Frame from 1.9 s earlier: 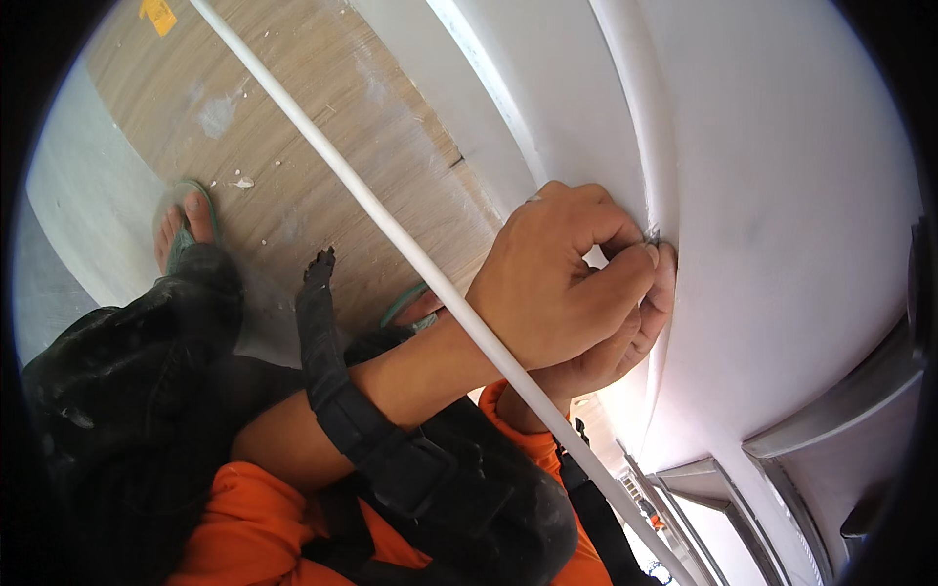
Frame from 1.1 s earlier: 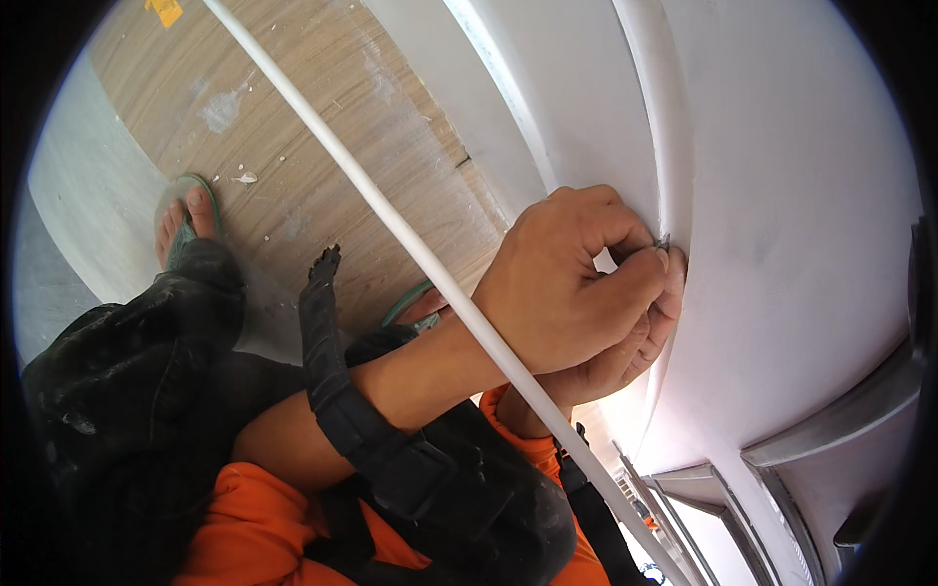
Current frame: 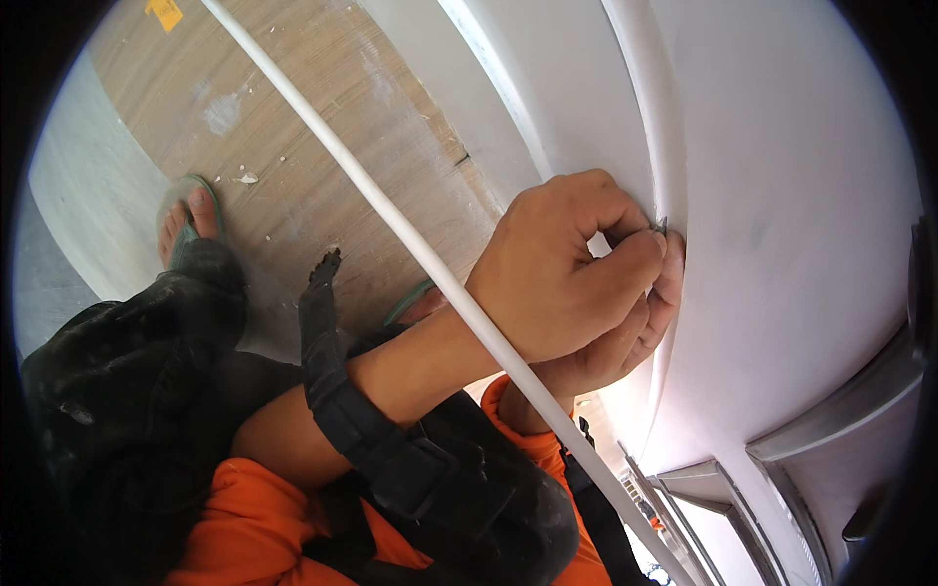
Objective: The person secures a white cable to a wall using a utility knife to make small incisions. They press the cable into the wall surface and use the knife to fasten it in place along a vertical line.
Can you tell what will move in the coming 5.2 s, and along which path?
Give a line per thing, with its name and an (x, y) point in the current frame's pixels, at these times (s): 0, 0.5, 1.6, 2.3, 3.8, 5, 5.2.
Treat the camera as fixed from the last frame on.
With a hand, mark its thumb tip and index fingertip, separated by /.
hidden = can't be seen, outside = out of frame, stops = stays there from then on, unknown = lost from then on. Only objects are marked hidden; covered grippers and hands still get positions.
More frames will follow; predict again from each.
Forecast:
right hand: (630, 294)/(663, 243) (638, 294)/(665, 238) (624, 299)/(643, 248) (638, 297)/(667, 241) (626, 290)/(654, 236) (628, 292)/(644, 242) (632, 288)/(652, 238)

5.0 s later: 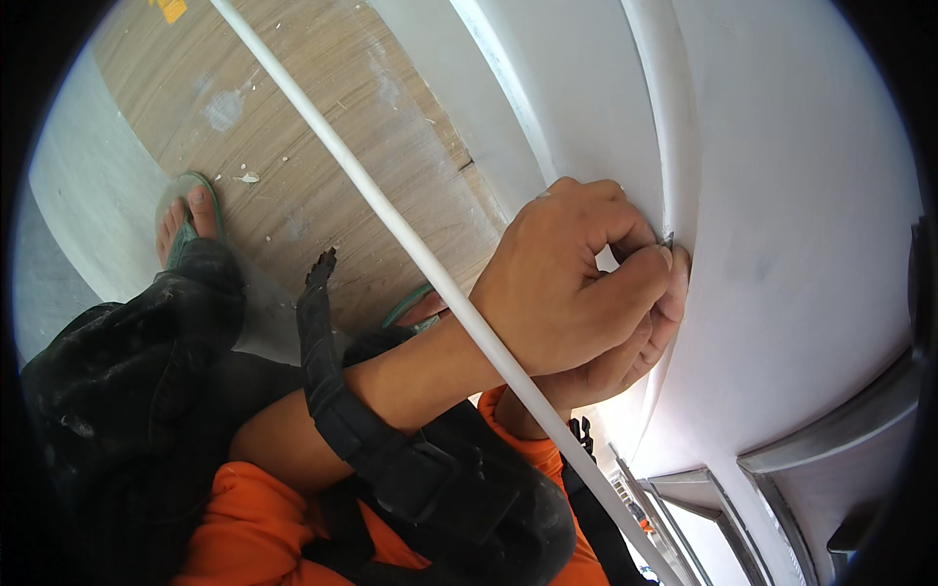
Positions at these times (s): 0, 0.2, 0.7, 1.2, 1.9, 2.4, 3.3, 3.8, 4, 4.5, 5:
right hand: (631, 308)/(647, 258) (635, 304)/(655, 254) (635, 305)/(656, 253) (636, 306)/(655, 251) (615, 305)/(644, 254) (614, 302)/(646, 253) (623, 300)/(657, 246) (619, 296)/(658, 244) (628, 301)/(667, 247) (629, 302)/(665, 246) (614, 298)/(648, 246)

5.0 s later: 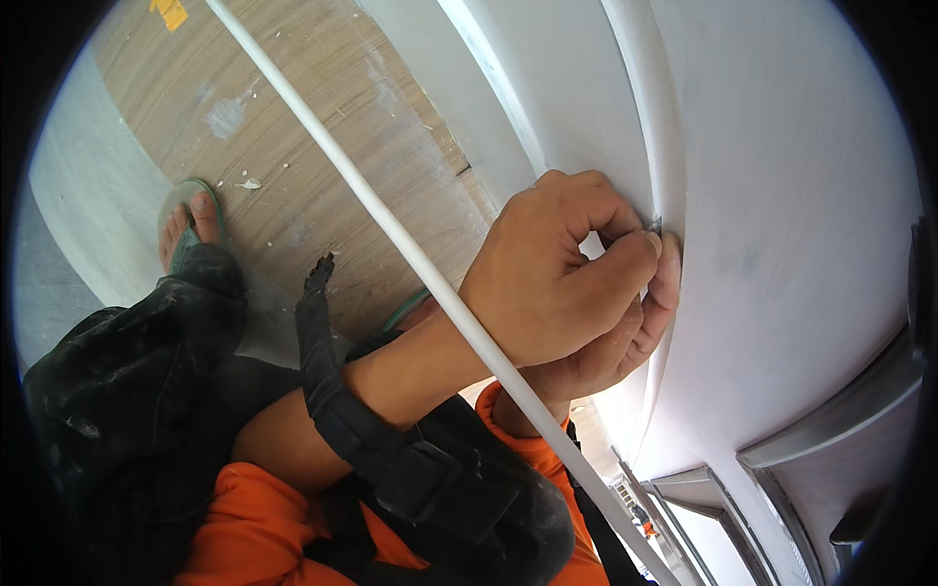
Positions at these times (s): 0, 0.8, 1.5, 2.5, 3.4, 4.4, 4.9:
utility knife with white wrapped handle: (655, 227) (654, 226) (657, 225) (655, 226) (656, 225) (602, 365) (600, 370)
left hand: (627, 247)/(623, 258) (632, 246)/(626, 258) (632, 248)/(625, 255) (630, 242)/(624, 253) (629, 245)/(622, 257) (644, 241)/(611, 258) (636, 206)/(596, 231)
right hand: (611, 297)/(644, 245) (627, 296)/(663, 238) (616, 295)/(645, 241) (631, 291)/(666, 237) (624, 292)/(647, 240) (626, 356)/(653, 307) (629, 358)/(654, 309)

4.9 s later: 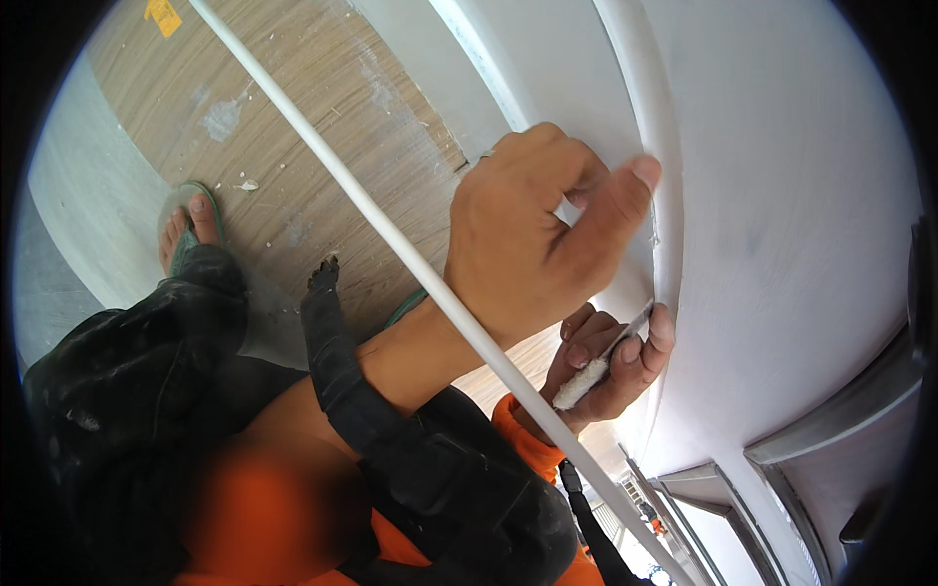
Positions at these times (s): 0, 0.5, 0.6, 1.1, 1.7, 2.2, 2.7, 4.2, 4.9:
utility knife with white wrapped handle: (601, 363) (598, 342) (596, 342) (660, 257) (644, 244) (655, 243) (658, 237) stops
left hand: (632, 190)/(591, 218) (652, 241)/(612, 232) (650, 240)/(615, 229) (624, 264)/(625, 264) (616, 256)/(621, 253) stops
right hand: (632, 351)/(657, 299) (634, 328)/(658, 276) (636, 332)/(660, 277) (623, 308)/(673, 262) (602, 287)/(668, 255) (598, 289)/(648, 251) (602, 285)/(646, 247) (622, 277)/(662, 242) (608, 276)/(653, 241)

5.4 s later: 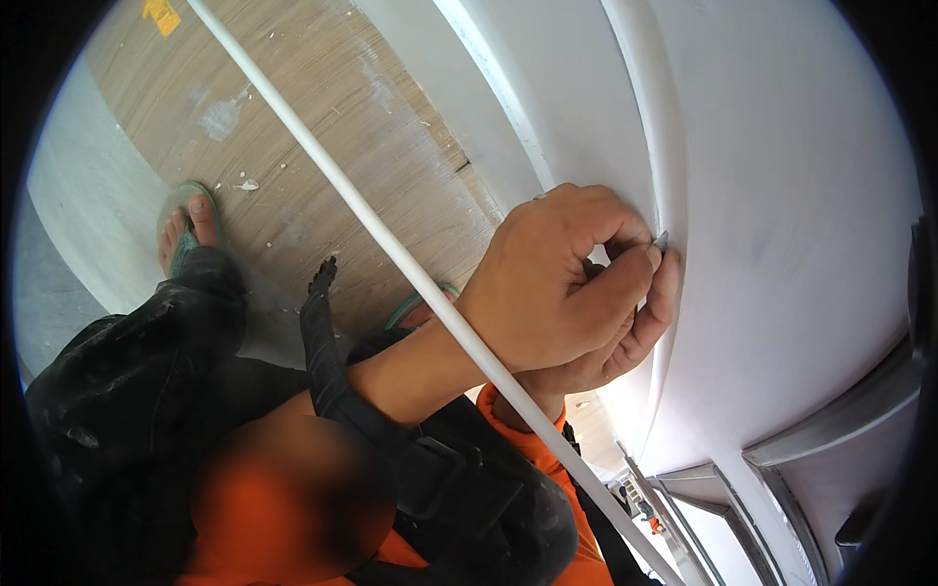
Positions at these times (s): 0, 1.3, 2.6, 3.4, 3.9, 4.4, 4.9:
utility knife with white wrapped handle: (660, 243) (659, 243) (658, 249) (583, 377) (583, 373) (582, 382) (580, 373)
left hand: (627, 257)/(627, 261) (627, 256)/(629, 260) (635, 259)/(629, 264) (639, 267)/(611, 265) (617, 125)/(569, 173) (636, 249)/(559, 238) (645, 293)/(654, 169)
right hand: (616, 292)/(652, 243) (628, 287)/(668, 248) (631, 297)/(663, 255) (608, 364)/(626, 329) (605, 365)/(624, 331) (606, 371)/(624, 338) (604, 364)/(621, 333)

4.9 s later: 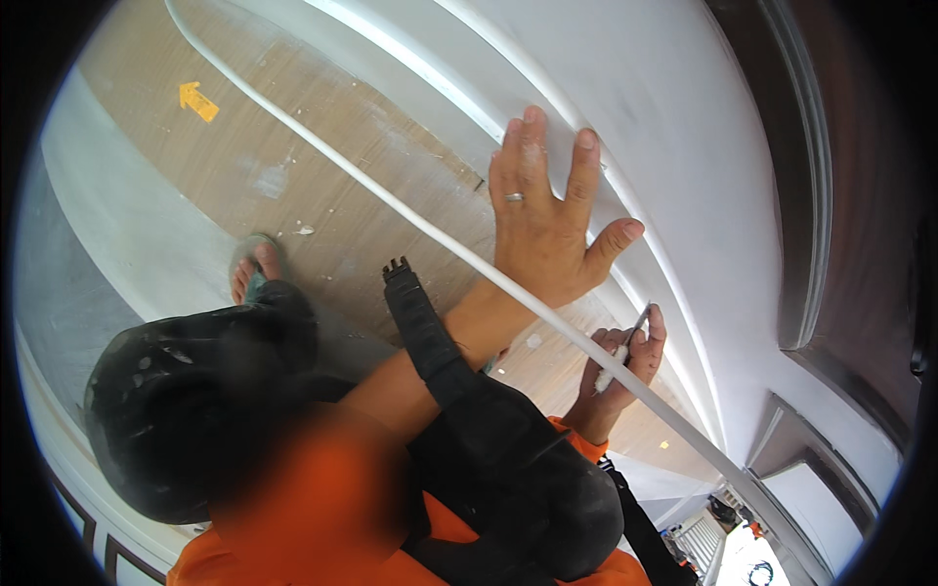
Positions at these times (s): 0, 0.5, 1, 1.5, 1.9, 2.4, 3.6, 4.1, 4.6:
utility knife with white wrapped handle: (623, 349) (606, 348) (599, 355) (580, 373) (582, 375) (582, 375) (581, 372) stops
left hand: (635, 234)/(591, 130) (605, 296)/(572, 222) (481, 191)/(431, 167) (531, 257)/(487, 214) (534, 258)/(489, 214) (507, 233)/(470, 208) (472, 196)/(478, 186) (540, 231)/(501, 208) (547, 258)/(498, 216)
right hand: (641, 332)/(651, 304) (624, 335)/(631, 309) (615, 340)/(621, 314) (590, 357)/(595, 328) (585, 365)/(599, 329) (584, 363)/(599, 327) (601, 361)/(595, 323) stops

